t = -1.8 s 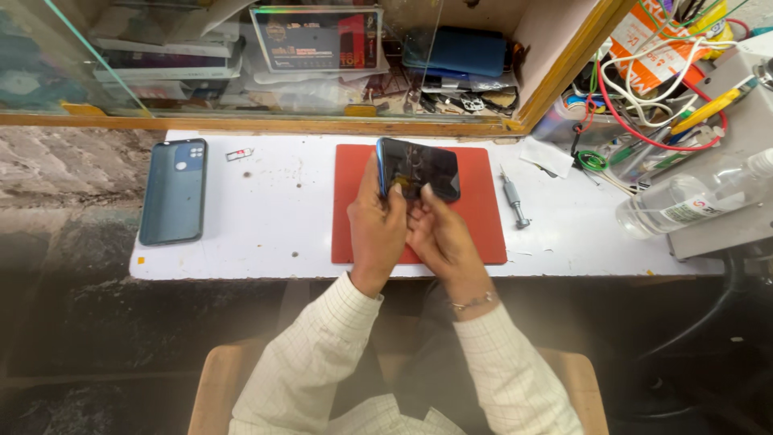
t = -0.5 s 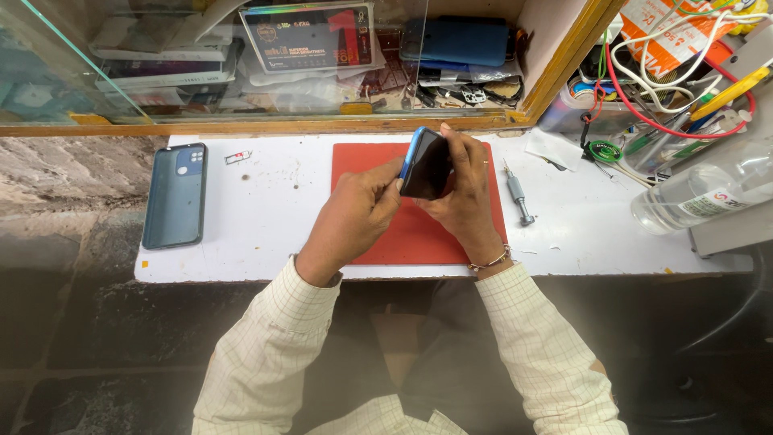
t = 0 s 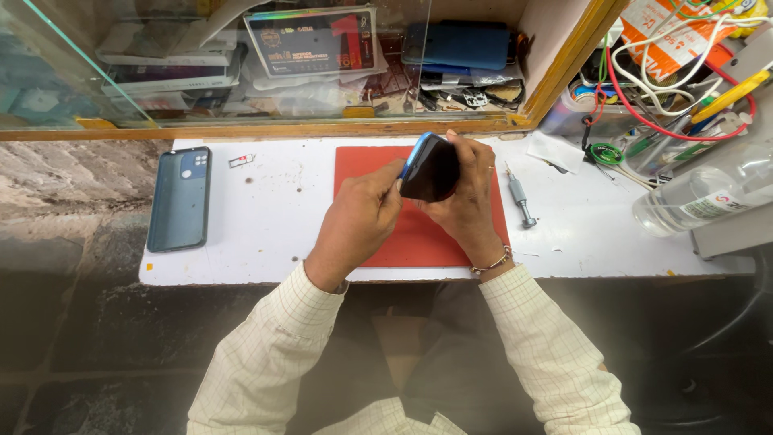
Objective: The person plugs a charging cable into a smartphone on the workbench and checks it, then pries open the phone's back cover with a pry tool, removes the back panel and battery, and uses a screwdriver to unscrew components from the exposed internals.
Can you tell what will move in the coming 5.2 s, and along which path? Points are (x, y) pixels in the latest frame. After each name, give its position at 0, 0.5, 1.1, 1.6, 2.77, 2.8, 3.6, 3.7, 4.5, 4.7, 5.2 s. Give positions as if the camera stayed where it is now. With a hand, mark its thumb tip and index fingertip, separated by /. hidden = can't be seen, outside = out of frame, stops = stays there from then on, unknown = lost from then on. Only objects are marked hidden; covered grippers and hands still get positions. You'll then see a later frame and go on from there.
smartphone body with black screen: (430, 168) (433, 169) (422, 177) (396, 187) (407, 201) (407, 201) (404, 201) (404, 201) (404, 199) (404, 200) (419, 199)
bright blue phone back cover: (414, 157) (419, 155) (413, 152) (393, 171) (406, 186) (405, 186) (411, 183) (412, 184) (422, 180) (422, 179) (428, 173)
left hand: (399, 183)/(411, 165) (402, 179)/(410, 157) (385, 172)/(396, 154) (361, 176)/(367, 168) (355, 192)/(354, 195) (356, 192)/(354, 195) (375, 185)/(373, 194) (379, 184)/(376, 194) (393, 183)/(390, 187) (395, 184)/(390, 186) (423, 180)/(423, 181)
right hand: (408, 190)/(451, 131) (406, 196)/(453, 138) (406, 210)/(440, 150) (400, 211)/(413, 164) (418, 211)/(443, 175) (418, 211)/(443, 175) (414, 211)/(440, 173) (414, 211)/(438, 173) (409, 212)/(439, 163) (408, 212)/(438, 159) (404, 212)/(446, 147)

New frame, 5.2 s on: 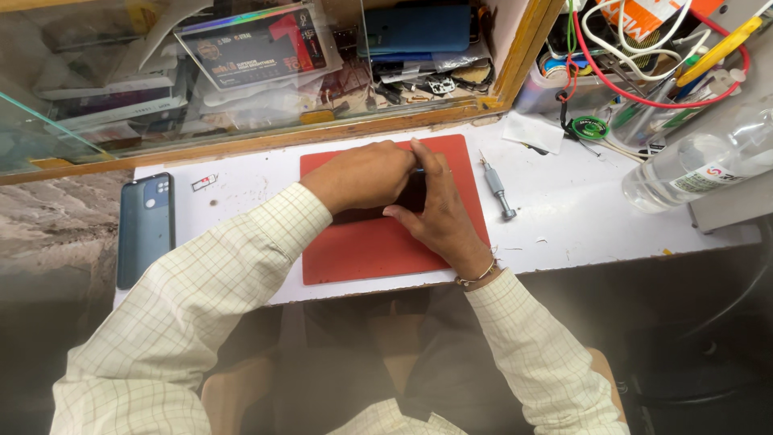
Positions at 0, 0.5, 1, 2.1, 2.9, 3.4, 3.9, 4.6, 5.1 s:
smartphone body with black screen: (399, 197) (407, 175) (370, 191) (394, 191) (393, 193) (388, 192) (376, 196) (395, 208) (396, 213)
bright blue phone back cover: (403, 169) (407, 162) (369, 182) (390, 179) (392, 178) (388, 176) (376, 180) (394, 197) (395, 202)
left hand: (402, 175)/(403, 176) (381, 182)/(385, 166) (346, 196)/(351, 179) (351, 213)/(360, 190) (367, 204)/(358, 195) (363, 196)/(352, 188) (332, 202)/(332, 186) (345, 211)/(349, 202) (343, 218)/(340, 214)
right hand: (386, 212)/(418, 140) (396, 188)/(405, 164) (375, 198)/(372, 179) (374, 203)/(417, 148) (376, 204)/(405, 156) (370, 204)/(395, 156) (387, 210)/(402, 164) (437, 211)/(436, 185) (438, 217)/(435, 182)

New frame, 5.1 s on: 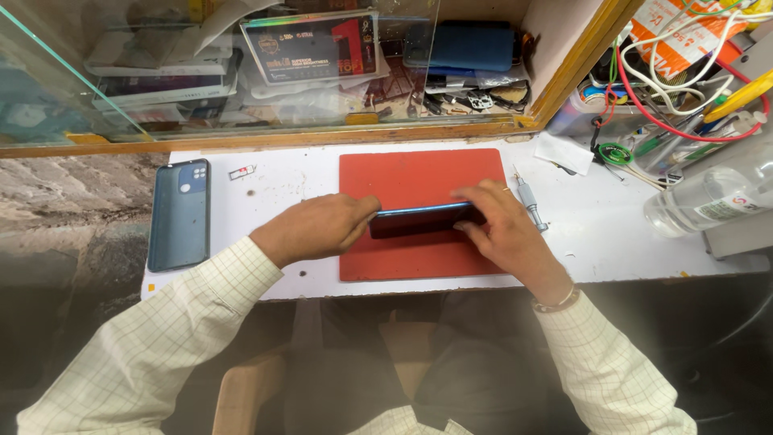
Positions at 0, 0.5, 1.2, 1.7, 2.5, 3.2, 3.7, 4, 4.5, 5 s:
smartphone body with black screen: (422, 220) (429, 217) (433, 217) (452, 215) (455, 201) (440, 202) (435, 202) (436, 201) (440, 204) (443, 212)
bright blue phone back cover: (422, 209) (430, 204) (437, 204) (460, 199) (466, 193) (437, 200) (431, 200) (430, 199) (423, 198) (411, 194)
left hand: (369, 219)/(365, 216) (367, 212)/(361, 214) (392, 207)/(386, 210) (439, 214)/(436, 204) (442, 215)/(431, 213) (438, 239)/(463, 170) (432, 233)/(451, 176) (431, 235)/(452, 178) (428, 228)/(446, 169) (415, 228)/(429, 158)
right hand: (461, 227)/(461, 192) (447, 229)/(475, 182) (437, 234)/(491, 165) (431, 233)/(495, 165) (449, 197)/(471, 166) (421, 232)/(474, 147) (420, 231)/(455, 160) (421, 230)/(451, 160) (424, 230)/(453, 162) (434, 237)/(468, 166)

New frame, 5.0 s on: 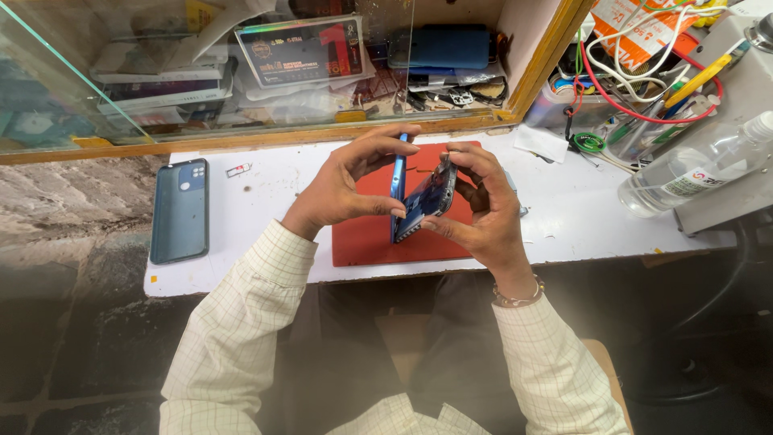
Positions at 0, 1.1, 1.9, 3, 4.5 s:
smartphone body with black screen: (429, 199) (459, 167) (419, 197) (420, 223) (416, 225)
bright blue phone back cover: (399, 184) (437, 175) (418, 193) (423, 222) (424, 209)
left hand: (403, 216)/(414, 149) (453, 218)/(416, 133) (386, 186)/(355, 166) (384, 255)/(366, 235) (385, 251)/(373, 246)
right hand: (422, 224)/(450, 155) (456, 200)/(469, 151) (453, 212)/(436, 184) (453, 256)/(450, 197) (420, 245)/(424, 242)

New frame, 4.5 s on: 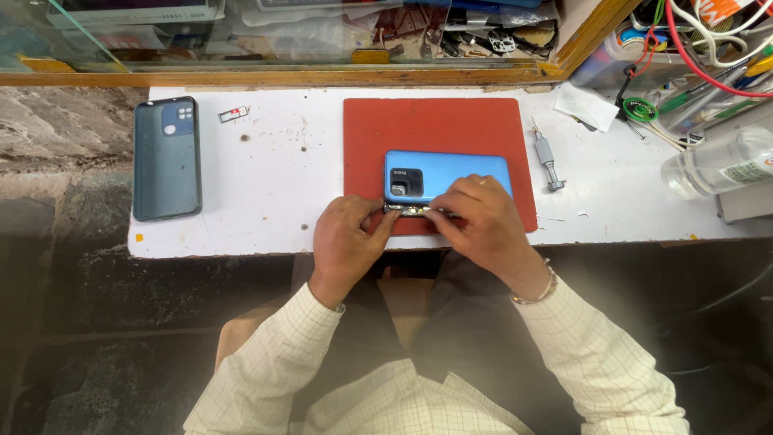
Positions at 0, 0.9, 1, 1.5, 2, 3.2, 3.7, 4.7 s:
bright blue phone back cover: (446, 175) (444, 172) (444, 171) (445, 176) (439, 175) (296, 119) (249, 140) (249, 140)
left hand: (394, 215)/(381, 209) (396, 213)/(383, 208) (396, 213)/(383, 208) (395, 211)/(383, 205) (398, 210)/(385, 203) (262, 156)/(225, 144) (228, 198)/(204, 187) (399, 238)/(376, 165)
right hand: (435, 212)/(439, 209) (420, 205)/(425, 205) (420, 207)/(427, 207) (422, 211)/(430, 216) (459, 203)/(456, 165) (315, 136)/(328, 96) (314, 204)/(312, 168) (533, 181)/(541, 181)

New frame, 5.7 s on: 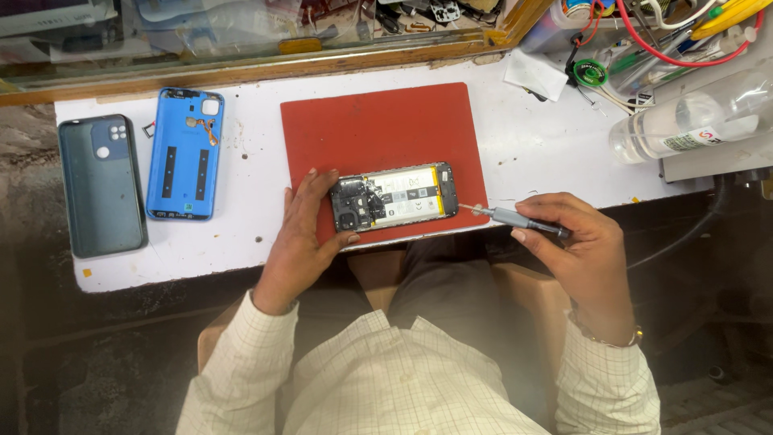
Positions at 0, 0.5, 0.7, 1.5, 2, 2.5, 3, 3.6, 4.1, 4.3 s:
grey precision screwdriver: (513, 219) (501, 221) (498, 215) (479, 208) (464, 207) (479, 209) (477, 204) (473, 207) (480, 200) (472, 206)
left hand: (357, 238)/(334, 174) (356, 256)/(334, 171) (356, 251)/(332, 172) (350, 237)/(333, 170) stops
right hand: (518, 234)/(520, 209) (500, 229)/(502, 209) (498, 224)/(499, 203) (463, 209)/(479, 188) (460, 211)/(464, 196) (469, 216)/(501, 188) (471, 212)/(491, 187) (468, 208)/(472, 197) (466, 206)/(479, 189) (465, 212)/(475, 192)

